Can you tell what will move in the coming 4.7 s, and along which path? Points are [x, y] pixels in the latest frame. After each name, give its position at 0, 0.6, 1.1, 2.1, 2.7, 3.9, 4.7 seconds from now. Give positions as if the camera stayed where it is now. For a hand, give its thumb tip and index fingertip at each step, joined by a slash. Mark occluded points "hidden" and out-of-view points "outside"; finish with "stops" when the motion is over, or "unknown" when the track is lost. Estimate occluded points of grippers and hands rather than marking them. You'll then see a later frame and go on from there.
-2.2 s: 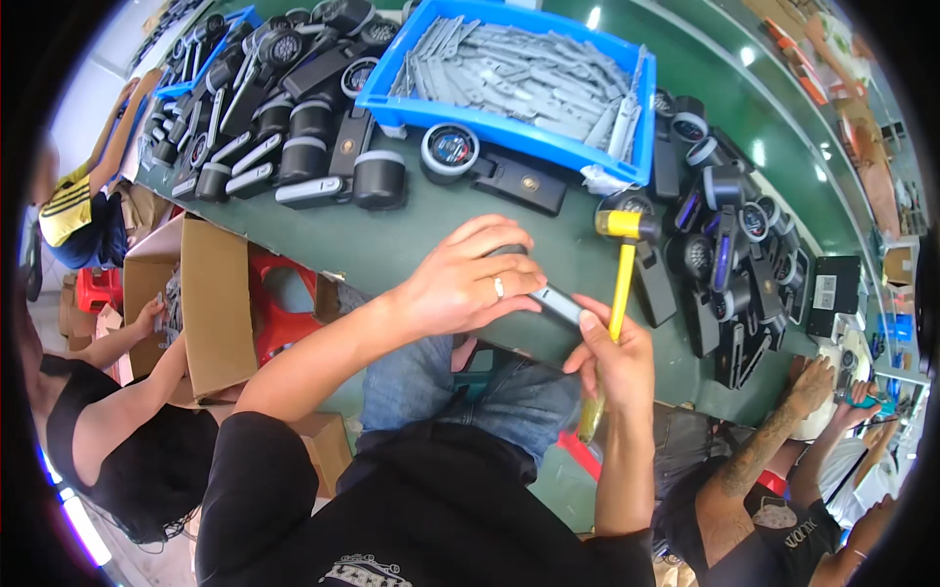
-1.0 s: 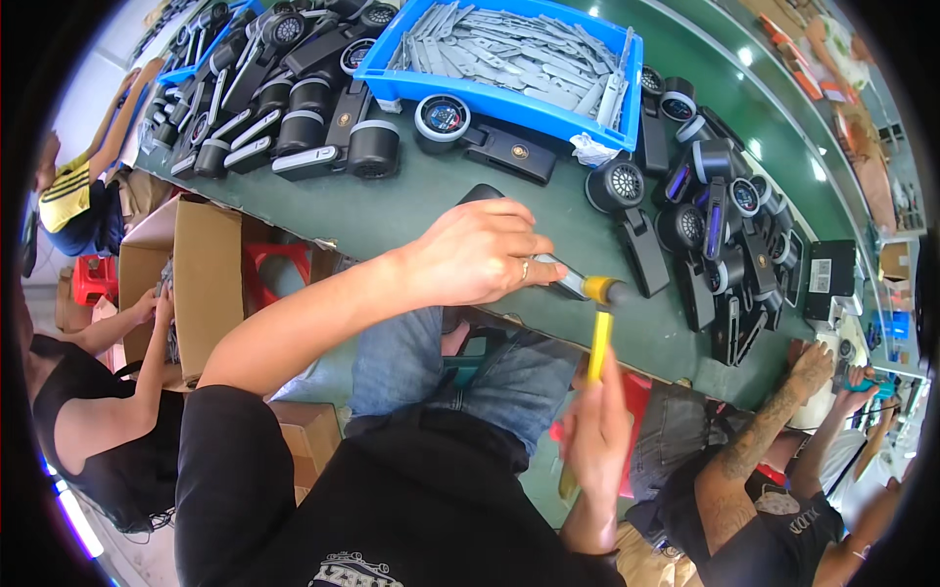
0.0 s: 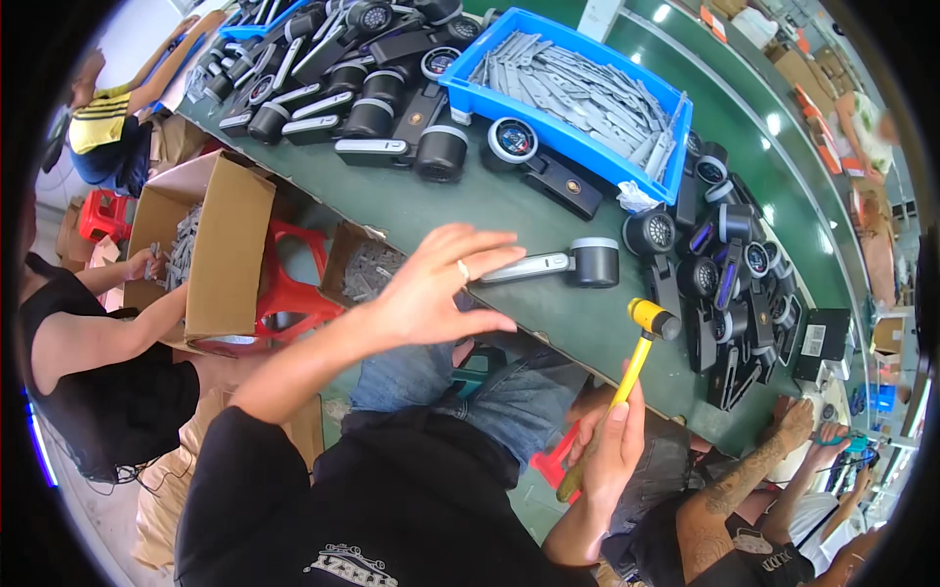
yellow mallet: [634, 367] [562, 319] [625, 310] [687, 315] [659, 312] [665, 306] [626, 276]
black handheld fan: [558, 266] [558, 267] [556, 269] outside hidden hidden hidden
black handheld fan: [656, 271] [656, 271] [656, 271] [649, 284] [579, 287] [535, 255] [550, 259]
gray plastic cover strip: [526, 267] [523, 259] [527, 263] [305, 3] hidden hidden hidden
left hand: [504, 302]/[524, 242] [511, 276]/[498, 165] [504, 282]/[521, 217] [289, 24]/[291, 12] [285, 39]/[280, 31] [587, 97]/[587, 87] [544, 278]/[561, 229]
right hand: [623, 400]/[625, 364] [547, 359]/[554, 313] [587, 343]/[617, 306] [664, 325]/[691, 316] [618, 333]/[617, 315] [625, 309]/[617, 286] [594, 293]/[590, 278]

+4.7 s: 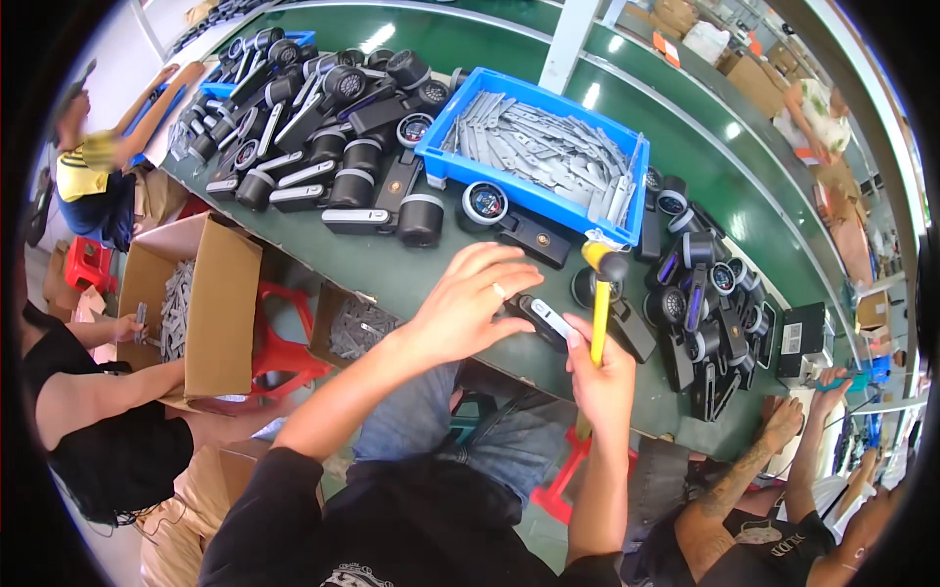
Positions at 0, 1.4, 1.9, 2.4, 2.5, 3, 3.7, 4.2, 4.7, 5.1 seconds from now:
yellow mallet: [601, 316] [603, 318] [590, 387] [614, 400] [584, 393] [645, 342] [628, 340] [616, 351] [588, 335] [648, 351]
black handheld fan: [529, 308] [524, 311] [523, 310] [526, 313] [527, 313] [514, 305] [257, 57] hidden hidden hidden
black handheld fan: [617, 313] [617, 313] [617, 313] [617, 313] [617, 313] [617, 313] [571, 325] [565, 321] [521, 321] [519, 315]
gray plastic cover strip: [554, 321] [553, 326] [558, 332] [562, 335] [560, 332] [551, 325] [258, 42] hidden hidden hidden
left hand: [525, 327]/[536, 281] [530, 336]/[555, 325] [535, 337]/[555, 326] [534, 339]/[554, 326] [536, 339]/[555, 327] [513, 325]/[546, 299] [267, 60]/[263, 52] [330, 50]/[316, 44] [508, 115]/[495, 106] [552, 152]/[547, 141]
right hand: [572, 335]/[567, 321] [576, 339]/[574, 322] [589, 425]/[603, 387] [586, 428]/[603, 387] [584, 435]/[599, 394] [636, 366]/[652, 338] [611, 361]/[607, 377] [583, 377]/[596, 349] [561, 361]/[568, 337] [610, 359]/[617, 335]

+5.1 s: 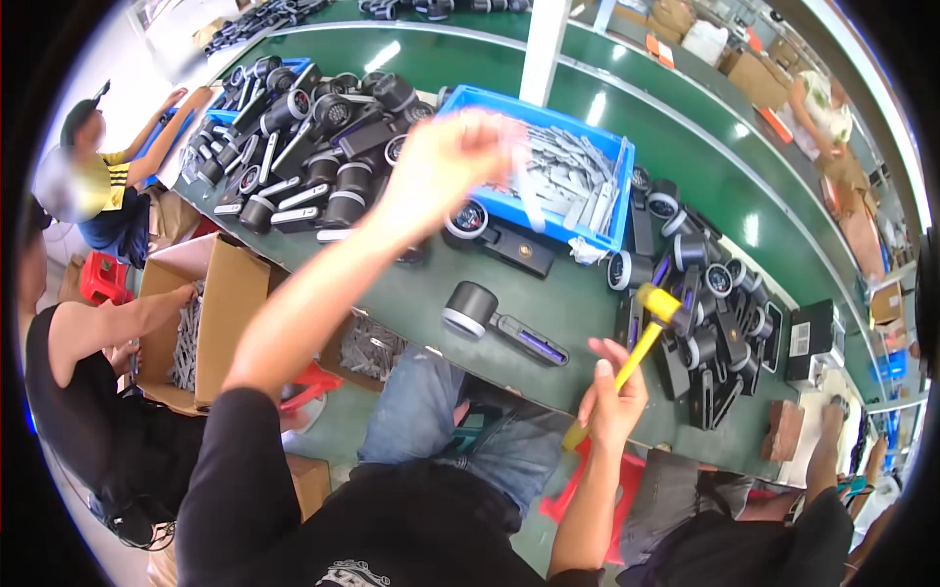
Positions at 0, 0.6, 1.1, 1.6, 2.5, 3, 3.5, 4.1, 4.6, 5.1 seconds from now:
yellow mallet: [634, 357] [602, 322] [564, 319] [591, 332] [595, 401] [592, 412] [571, 400] [659, 350] [655, 361] [622, 363]
black handheld fan: [502, 326] [509, 328] [511, 331] [514, 336] [509, 329] [511, 330] [513, 328] [500, 322] [338, 188] [349, 180]
black handheld fan: [629, 298] [629, 298] [629, 298] [629, 298] [629, 298] [629, 298] [629, 298] [629, 298] [600, 322] [544, 332]
gray plastic cover strip: [526, 191] [543, 334] [531, 337] [536, 346] [543, 345] [544, 346] [543, 342] [533, 332] [361, 185] [360, 183]
left hand: [516, 164]/[513, 153] [511, 353]/[516, 303] [508, 350]/[508, 324] [510, 349]/[509, 325] [509, 347]/[531, 339] [511, 349]/[532, 340] [514, 351]/[538, 335] [492, 338]/[508, 310] [341, 194]/[350, 169] [378, 192]/[414, 164]
right hand: [595, 366]/[602, 341] [568, 342]/[565, 342] [546, 345]/[551, 340] [557, 346]/[546, 344] [589, 432]/[598, 394] [574, 439]/[585, 400] [566, 431]/[579, 394] [633, 361]/[652, 362] [628, 369]/[643, 360] [588, 377]/[599, 358]

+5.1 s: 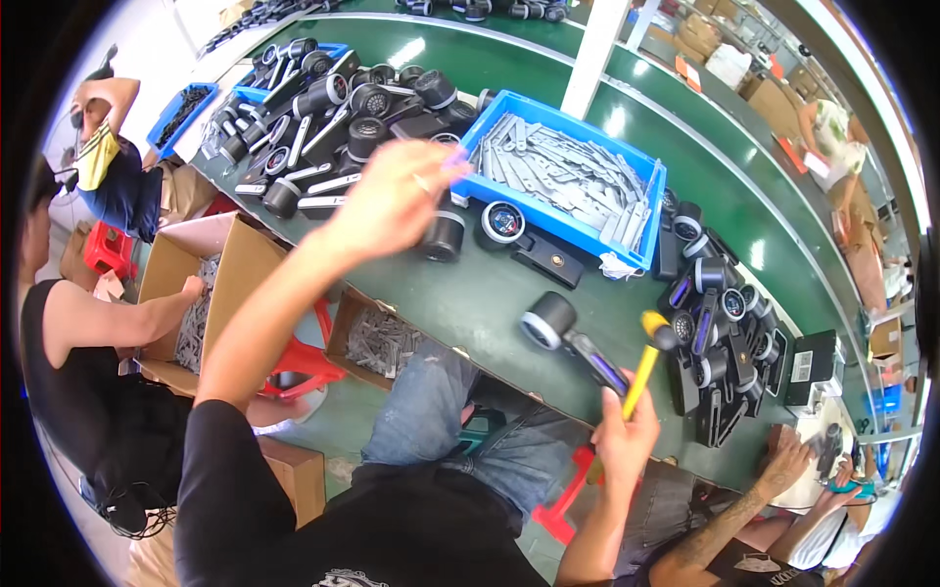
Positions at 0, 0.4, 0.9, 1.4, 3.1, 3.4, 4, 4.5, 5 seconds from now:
yellow mallet: [640, 379] [606, 361] [618, 377] [663, 400] [604, 342] [609, 344] [610, 343] [630, 371] [614, 410]
black handheld fan: [574, 343] [539, 331] [542, 329] [546, 335] [544, 331] stops
gray plastic cover strip: hidden hidden [587, 358] [623, 383] [562, 343] [564, 348] [561, 342] [569, 352] [572, 352]
left hand: [423, 188]/[464, 165] [614, 230]/[585, 217] [583, 367]/[593, 359] [570, 389]/[584, 365] [542, 346]/[552, 317] [541, 349]/[547, 328] [536, 346]/[547, 319] [542, 357]/[561, 350] [551, 356]/[567, 348]
right hand: [607, 390]/[618, 373] [579, 379]/[593, 352] [599, 398]/[576, 386] [620, 404]/[618, 404] [578, 357]/[578, 345] [582, 356]/[574, 350] [586, 349]/[571, 345] [626, 390]/[624, 364] [600, 435]/[603, 402]

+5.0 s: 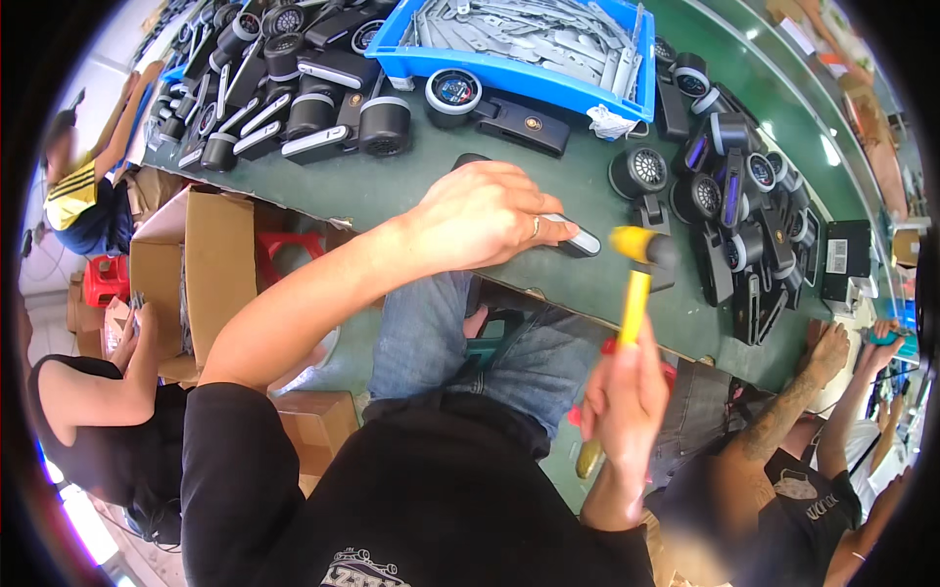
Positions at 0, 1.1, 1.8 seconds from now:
yellow mallet: [634, 305] [696, 279] [697, 257]
black handheld fan: [529, 211] [536, 207] [158, 152]
gray plastic cover strip: [573, 235] [567, 226] [150, 149]
left hand: [547, 242]/[566, 230] [531, 227]/[570, 185] [168, 156]/[171, 161]
right hand: [621, 340]/[621, 295] [655, 294]/[677, 273] [667, 272]/[689, 250]

